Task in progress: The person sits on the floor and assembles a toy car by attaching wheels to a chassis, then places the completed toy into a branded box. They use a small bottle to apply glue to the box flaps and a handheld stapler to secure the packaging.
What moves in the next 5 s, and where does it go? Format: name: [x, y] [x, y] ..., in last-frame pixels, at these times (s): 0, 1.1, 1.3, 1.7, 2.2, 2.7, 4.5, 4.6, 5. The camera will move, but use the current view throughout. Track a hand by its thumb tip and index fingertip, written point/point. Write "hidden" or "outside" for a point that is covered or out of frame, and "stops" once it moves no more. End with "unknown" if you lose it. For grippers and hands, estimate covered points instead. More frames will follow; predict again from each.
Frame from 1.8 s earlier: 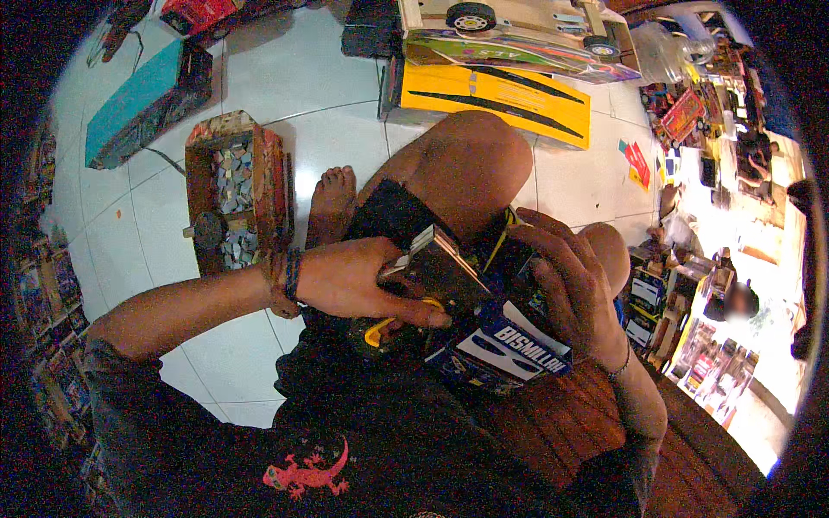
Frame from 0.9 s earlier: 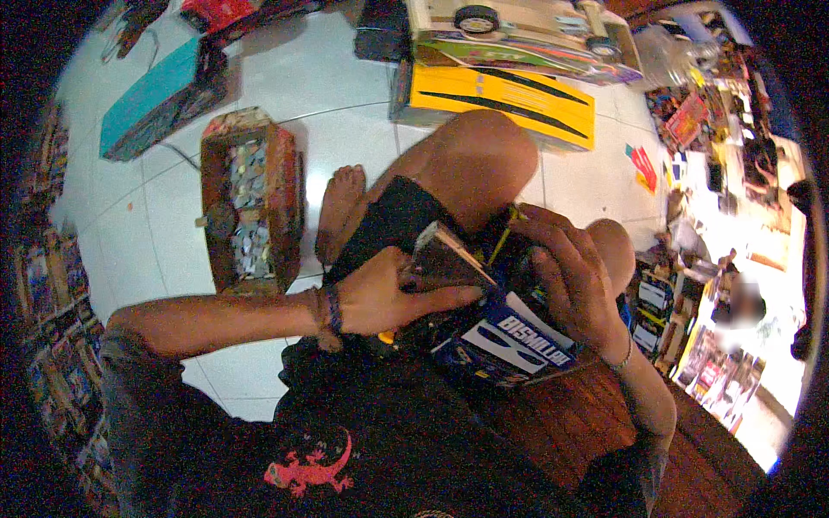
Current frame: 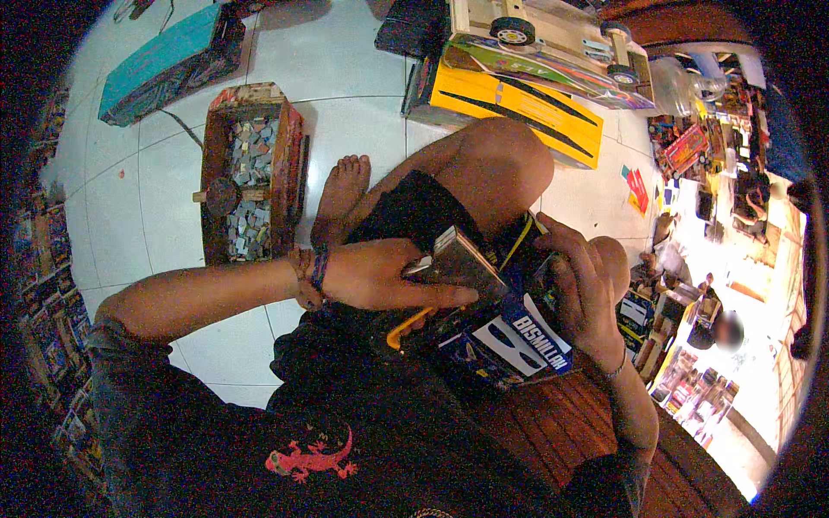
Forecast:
metal staple gun with yellow handle: [451, 275] [405, 280] [387, 307] [381, 306] [351, 283] [558, 113] [601, 107] stops
blue and yellow BISMILLAH toy bus body: [512, 324] [520, 323] [522, 322] [524, 305] [534, 238] [541, 247] [543, 227] stops
left hand: [465, 302]/[445, 298] [421, 316]/[412, 293] [388, 344]/[383, 324] [373, 345]/[382, 312] [369, 338]/[376, 283] [581, 181]/[545, 155] [601, 129]/[582, 103] stops
right hand: [561, 258]/[546, 243] [600, 300]/[565, 237] [597, 296]/[542, 253] [581, 311]/[538, 264] [555, 336]/[622, 225] [525, 281]/[617, 283] [614, 155]/[600, 138] [612, 156]/[599, 140] [614, 149]/[598, 140]

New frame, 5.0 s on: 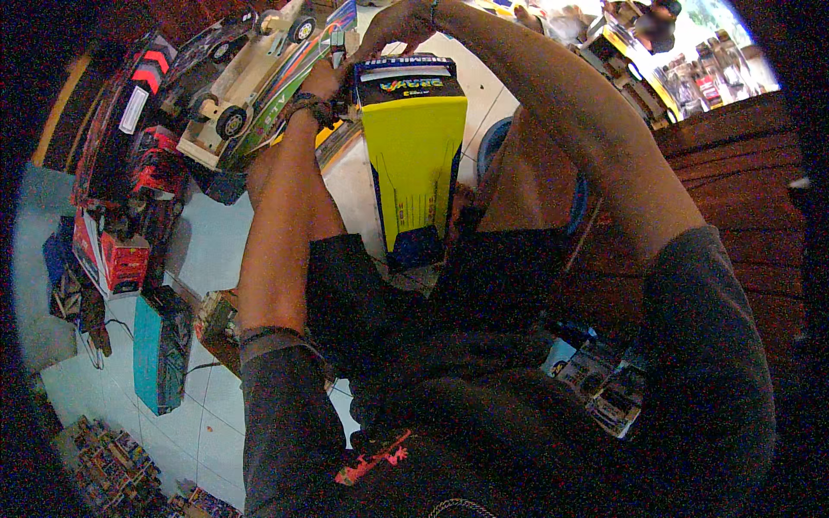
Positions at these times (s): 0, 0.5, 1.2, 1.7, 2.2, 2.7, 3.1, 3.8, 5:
metal staple gun with yellow handle: [339, 49] [339, 51] [339, 51] [340, 50] [341, 64] [342, 72] [339, 90] [341, 64] [344, 61]
left hand: [353, 61]/[333, 72] [353, 60]/[338, 71] [354, 63]/[340, 65] [356, 59]/[337, 63] [361, 71]/[340, 66] [358, 84]/[342, 85] [354, 95]/[345, 97] [357, 68]/[348, 76] [358, 67]/[350, 77]
right hand: [352, 66]/[352, 73] [350, 67]/[359, 70] [352, 67]/[359, 71] [356, 66]/[360, 69] [365, 79]/[359, 81] [354, 95]/[362, 101] [362, 118]/[365, 125] [361, 78]/[357, 84] [361, 78]/[362, 82]

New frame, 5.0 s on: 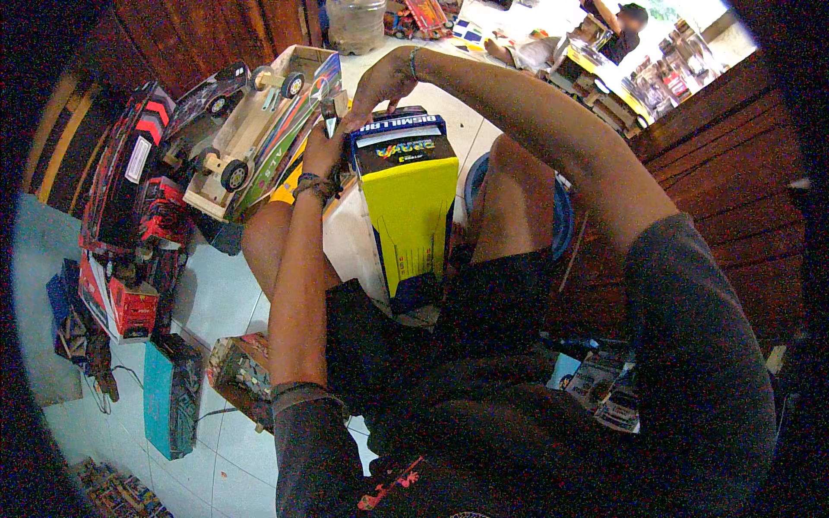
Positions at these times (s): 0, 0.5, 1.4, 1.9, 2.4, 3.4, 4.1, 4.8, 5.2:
metal staple gun with yellow handle: [333, 114] [332, 124] [349, 197] [343, 227] [284, 281] [346, 349] stops
blue and yellow BISMILLAH toy bus body: [407, 205] [410, 205] [443, 257] [446, 294] [434, 324] [441, 319] stops
left hand: [347, 118]/[339, 128] [346, 128]/[337, 132] [371, 225]/[355, 212] [371, 258]/[350, 239] [323, 293]/[314, 284] [395, 361]/[369, 345] [398, 366]/[369, 348] [397, 362]/[371, 345] [397, 362]/[365, 341]
right hand: [351, 128]/[351, 132] [354, 144]/[353, 149] [396, 266]/[400, 242] [396, 300]/[405, 268] [385, 325]/[393, 294] [396, 324]/[396, 301] stops

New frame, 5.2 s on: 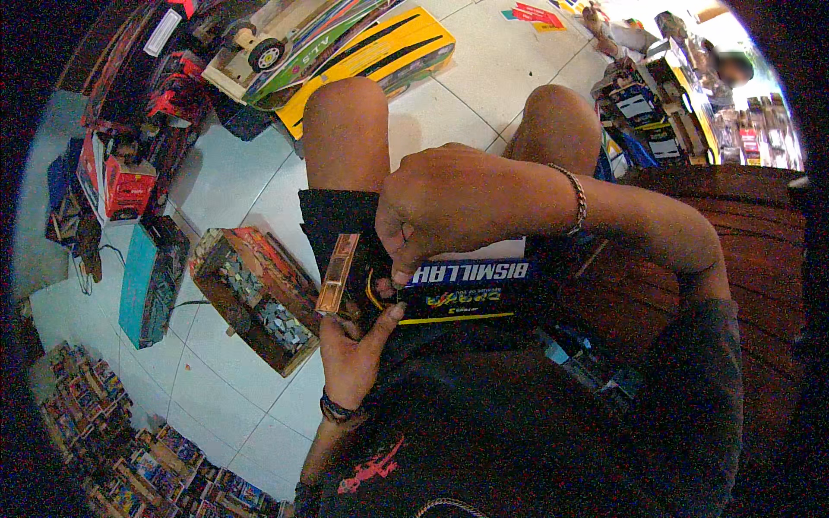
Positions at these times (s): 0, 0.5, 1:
right hand: [411, 274]/[420, 244] [411, 293]/[414, 239] [409, 272]/[419, 246]

